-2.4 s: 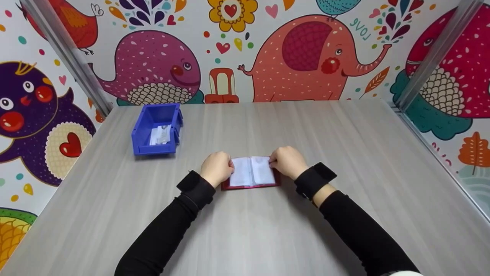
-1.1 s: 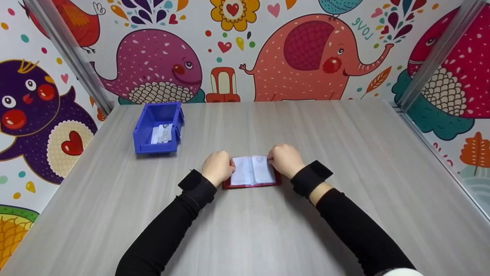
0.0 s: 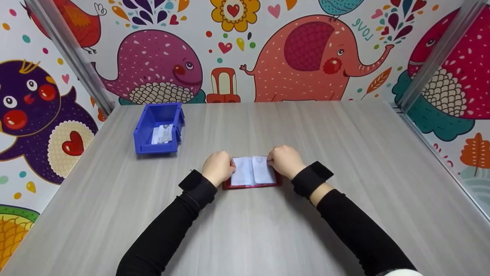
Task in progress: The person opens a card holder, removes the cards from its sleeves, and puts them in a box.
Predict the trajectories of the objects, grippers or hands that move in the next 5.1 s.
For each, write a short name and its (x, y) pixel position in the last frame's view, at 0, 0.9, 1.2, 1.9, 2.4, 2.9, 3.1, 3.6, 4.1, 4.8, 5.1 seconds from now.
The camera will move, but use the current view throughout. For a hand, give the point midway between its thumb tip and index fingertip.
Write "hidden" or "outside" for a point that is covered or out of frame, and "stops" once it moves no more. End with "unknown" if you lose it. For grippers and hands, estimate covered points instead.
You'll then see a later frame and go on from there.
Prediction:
right hand: (269, 166) (266, 169) (264, 170) (258, 173) (254, 170) (251, 174) stops

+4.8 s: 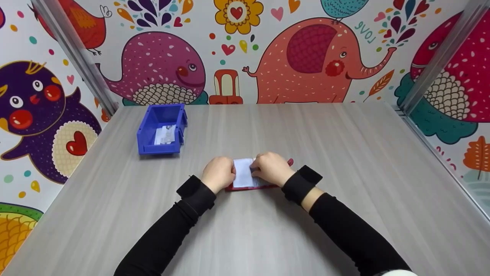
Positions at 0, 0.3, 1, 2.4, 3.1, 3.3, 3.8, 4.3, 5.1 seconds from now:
left hand: (231, 179) (231, 179) (231, 179) (231, 179) (231, 179) (231, 179) (234, 177) (250, 174) (249, 177)
right hand: (252, 175) (252, 175) (255, 172) (272, 165) stops

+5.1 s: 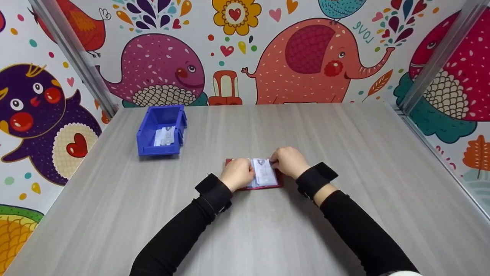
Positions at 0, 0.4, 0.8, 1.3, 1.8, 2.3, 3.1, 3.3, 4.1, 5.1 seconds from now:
white card with black stripe: (263, 172) (263, 172) (263, 171) (264, 171) (263, 171) (262, 171) (257, 170) (256, 170) (251, 170) (245, 169)
left hand: (249, 177) (249, 176) (251, 177) (253, 178) (253, 177) (251, 177) (244, 177) (242, 177) (236, 176) (229, 173)

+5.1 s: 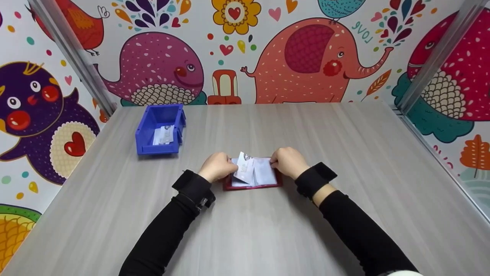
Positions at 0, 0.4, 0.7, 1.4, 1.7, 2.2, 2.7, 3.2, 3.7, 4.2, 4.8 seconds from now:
white card with black stripe: (244, 168) (239, 163) (234, 158) (215, 138) (207, 131) (196, 122) (171, 115) (160, 121) (167, 130) (165, 135) (165, 135)
left hand: (228, 172) (223, 168) (218, 164) (202, 147) (195, 140) (183, 131) (159, 125) (149, 132) (154, 134) stops

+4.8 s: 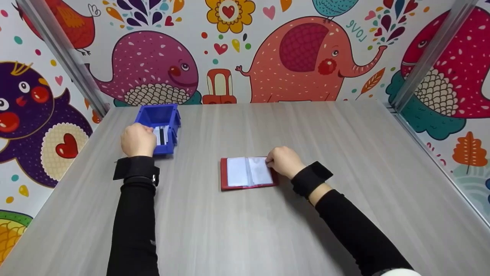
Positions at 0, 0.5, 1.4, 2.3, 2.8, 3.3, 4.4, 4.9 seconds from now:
left hand: (148, 134) (159, 131) (184, 135) (218, 152) (226, 163) (228, 168) stops

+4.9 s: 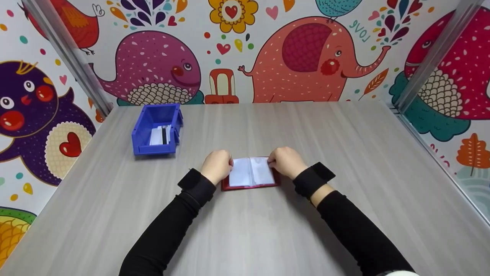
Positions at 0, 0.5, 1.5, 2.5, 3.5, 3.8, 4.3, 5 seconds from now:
right hand: (268, 167) (268, 166) (268, 164) (266, 167) (260, 172) (260, 173) (255, 173) (248, 176)

